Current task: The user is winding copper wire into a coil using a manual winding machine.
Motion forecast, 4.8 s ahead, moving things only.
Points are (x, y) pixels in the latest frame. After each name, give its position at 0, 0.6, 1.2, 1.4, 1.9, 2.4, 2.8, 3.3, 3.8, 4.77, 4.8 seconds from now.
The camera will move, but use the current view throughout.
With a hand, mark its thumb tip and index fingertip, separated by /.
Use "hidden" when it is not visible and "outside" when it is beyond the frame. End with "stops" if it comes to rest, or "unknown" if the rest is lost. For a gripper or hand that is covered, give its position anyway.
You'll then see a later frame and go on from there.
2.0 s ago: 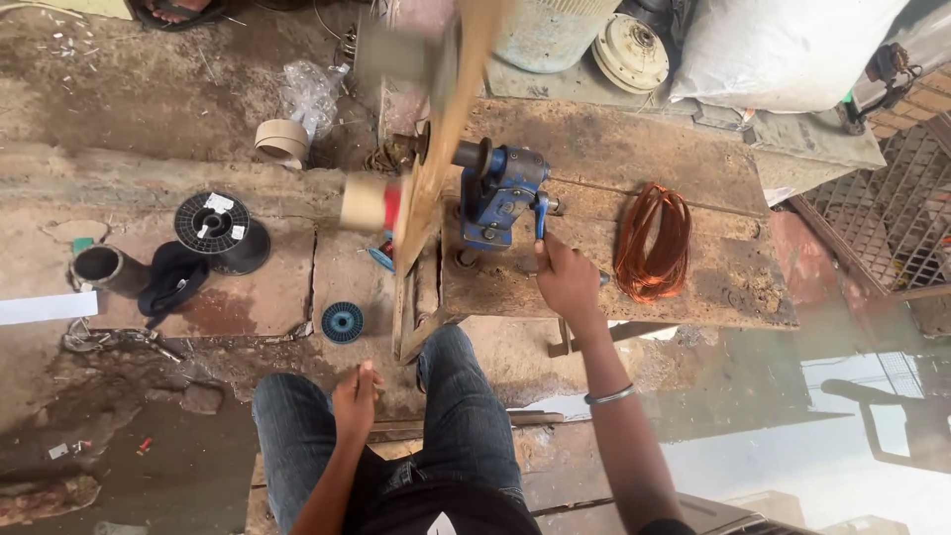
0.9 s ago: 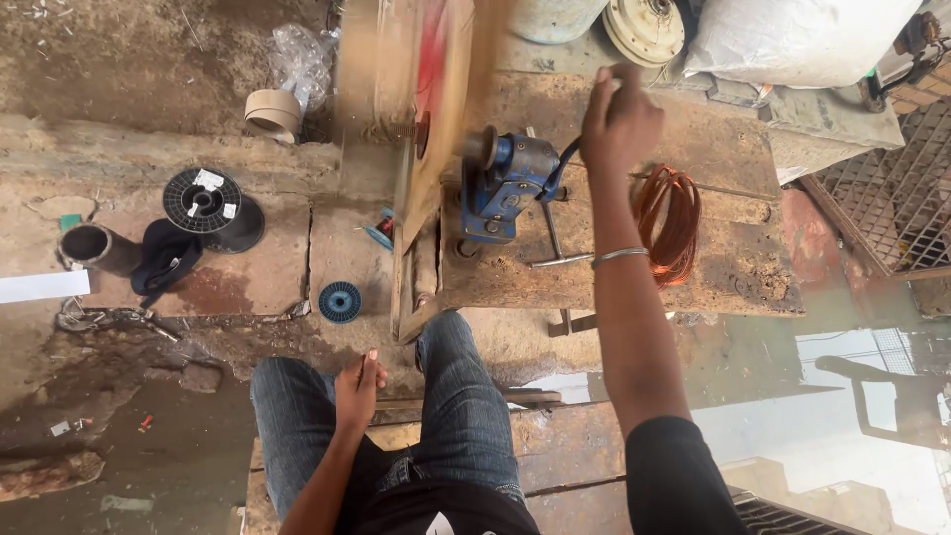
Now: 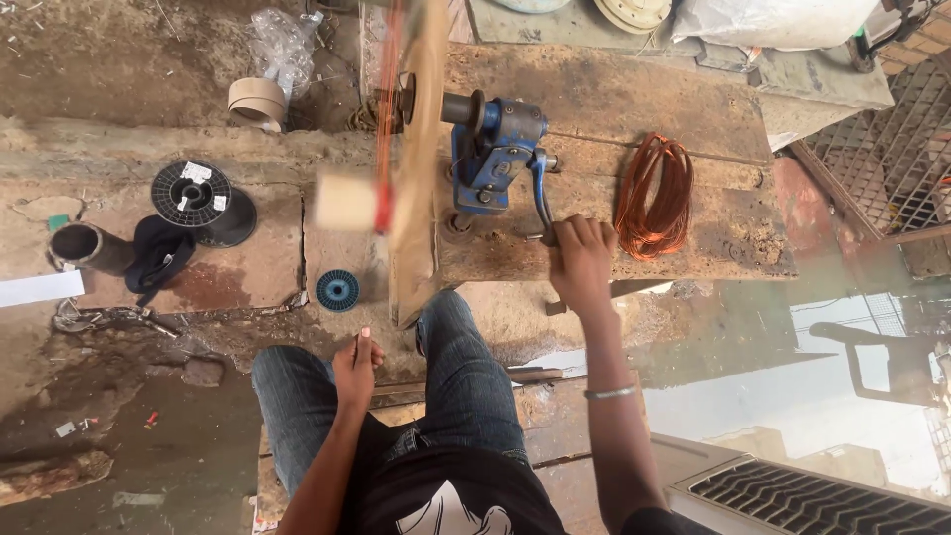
blue crank handle with black grip: (548, 226) (576, 93) (533, 211) (558, 225) (584, 96) (528, 186) (570, 226) (575, 90) (532, 196) (548, 107) (550, 130)
right hand: (547, 241)/(555, 240) (566, 101)/(581, 68) (524, 231)/(536, 218) (564, 227)/(563, 225) (578, 75)/(604, 34) (514, 193)/(538, 194) (566, 213)/(569, 213) (548, 78)/(596, 34) (520, 199)/(533, 197) (558, 121)/(559, 78) (563, 127)/(554, 83)

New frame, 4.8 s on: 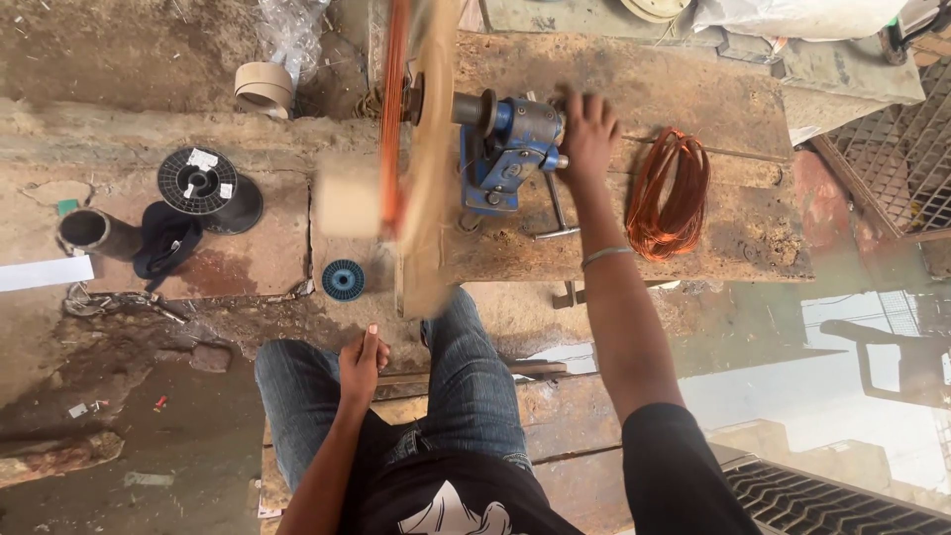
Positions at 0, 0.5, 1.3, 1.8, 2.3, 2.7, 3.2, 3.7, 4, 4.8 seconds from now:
blue crank handle with black grip: (565, 126) (559, 231) (564, 127) (563, 232) (609, 93) (553, 168) (588, 226) (584, 87) (543, 178) (613, 98)
copper wire coil: (392, 111) (390, 111) (406, 123) (399, 114) (391, 110) (399, 114) (393, 110) (396, 95) (415, 76) (410, 112)
right hand: (578, 124)/(571, 78) (563, 229)/(567, 227) (561, 135)/(570, 92) (573, 235)/(573, 231) (583, 93)/(617, 54) (536, 176)/(549, 150) (592, 216)/(597, 217) (575, 105)/(594, 32) (528, 184)/(545, 168) (608, 69)/(627, 55)

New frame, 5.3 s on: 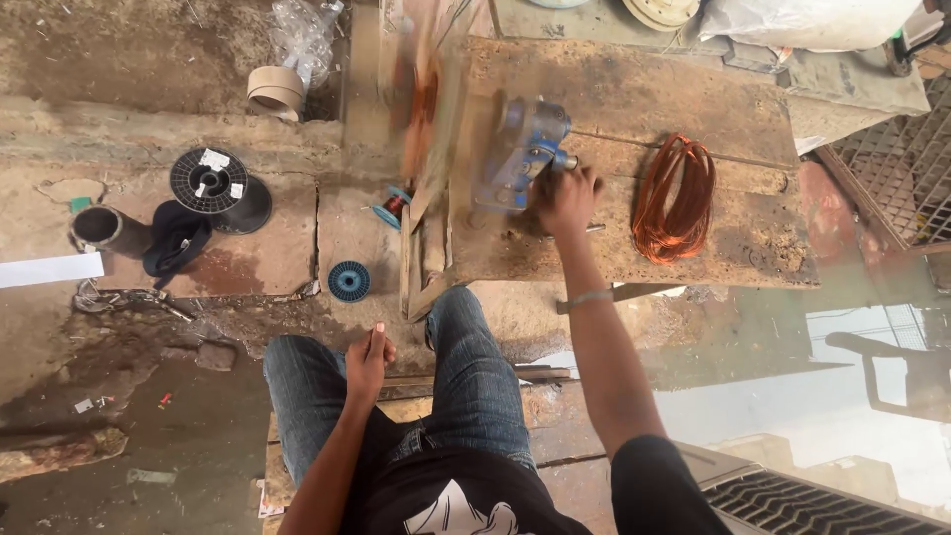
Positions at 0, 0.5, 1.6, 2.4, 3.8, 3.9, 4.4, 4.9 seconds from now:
blue crank handle with black grip: (544, 184) (609, 189) (583, 229) (550, 182) (553, 215) (567, 234) (611, 94) (541, 186)
copper wire coil: (419, 107) (408, 92) (403, 100) (402, 102) (402, 114) (404, 108) (400, 108) (414, 84)
left hand: (380, 327)/(390, 352) (381, 327)/(391, 353) (380, 326)/(390, 352) (383, 327)/(393, 353) (384, 328)/(394, 353) (385, 328)/(395, 355) (389, 329)/(393, 355) (386, 293)/(379, 333)
right hand: (538, 186)/(552, 174) (621, 160)/(610, 167) (593, 207)/(592, 208) (543, 177)/(555, 168) (522, 239)/(548, 220) (543, 242)/(565, 240) (599, 78)/(620, 53) (527, 189)/(545, 171)

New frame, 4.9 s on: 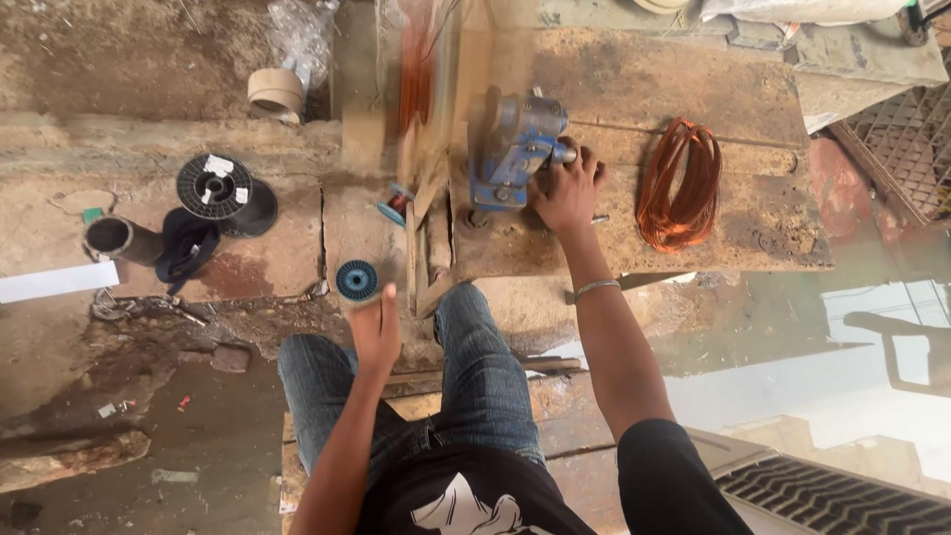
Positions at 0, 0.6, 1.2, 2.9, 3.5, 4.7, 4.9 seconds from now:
blue crank handle with black grip: (542, 178) (556, 198) stops
wooden winding form with two pegs: (443, 101) (449, 121) (445, 77) hidden (415, 108) (451, 100) (451, 100)
copper wire coil: (413, 77) (409, 120) (401, 51) hidden hidden (397, 102) (397, 102)
left hand: (389, 289)/(383, 329) (404, 264)/(415, 295) (385, 255)/(361, 225) (323, 34)/(314, 17) (349, 21)/(346, 30) (420, 319)/(420, 263) (352, 169)/(355, 159)
right hand: (531, 181)/(548, 163) (477, 241)/(518, 196) (537, 33)/outside (341, 39)/(352, 51) (391, 62)/(403, 68) (573, 307)/(542, 238) (538, 90)/(556, 64)

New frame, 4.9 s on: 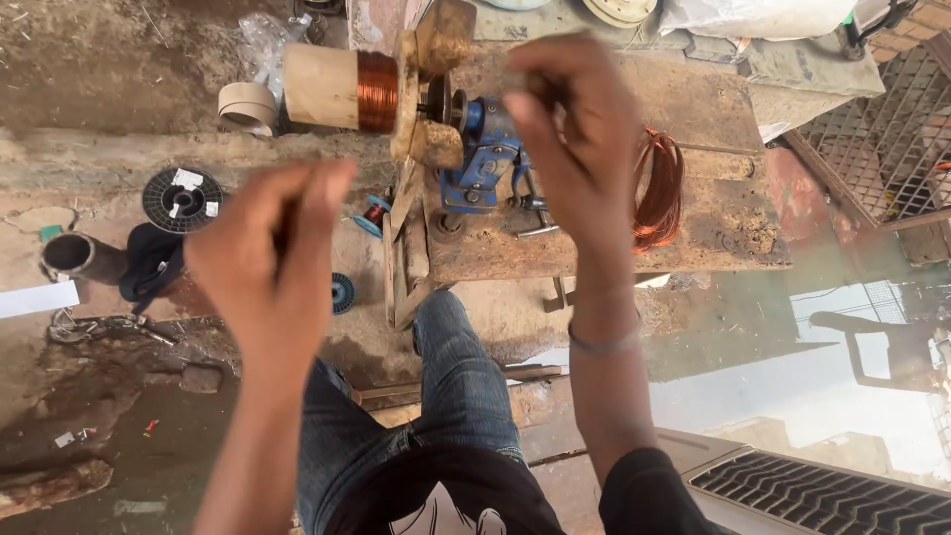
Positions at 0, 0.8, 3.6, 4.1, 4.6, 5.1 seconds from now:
wooden winding form with two pegs: (428, 89) (419, 95) (389, 104) stops
copper wire coil: (377, 92) (373, 97) (299, 96) (332, 285) (407, 308) (314, 283)
left hand: (331, 175)/(334, 165) outside/(372, 24) unknown
right hand: (509, 92)/(525, 67) (342, 230)/(382, 148) (316, 163)/(311, 159) (367, 268)/(361, 259) (399, 288)/(415, 282) (425, 277)/(415, 262)

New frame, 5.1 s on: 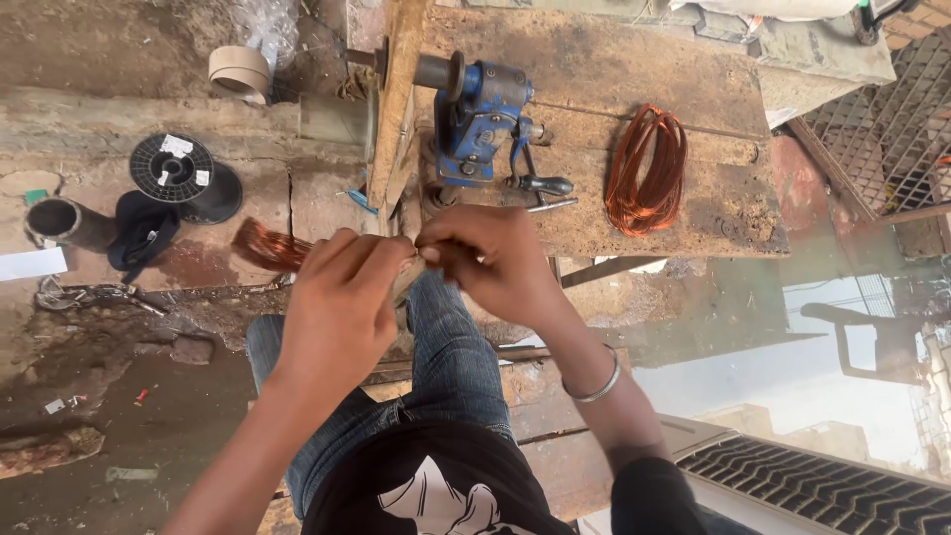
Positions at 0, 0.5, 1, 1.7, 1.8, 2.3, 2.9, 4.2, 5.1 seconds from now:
copper wire coil: (319, 256) (411, 257) (401, 287) (398, 308) (409, 307) (400, 249) (646, 178) stops
left hand: (379, 274)/(396, 246) (384, 261)/(399, 245) (391, 255)/(407, 239) (388, 259)/(392, 268) (402, 261)/(401, 275) (274, 173)/(291, 158) (308, 121)/(306, 110) (348, 265)/(357, 298) (335, 264)/(360, 283)
right hand: (434, 254)/(425, 238) (431, 223)/(427, 241) (420, 233)/(416, 227) (413, 260)/(425, 262) (426, 260)/(438, 269) (540, 314)/(533, 316) (614, 274)/(621, 268) (644, 280)/(612, 267) (502, 171)/(522, 136)

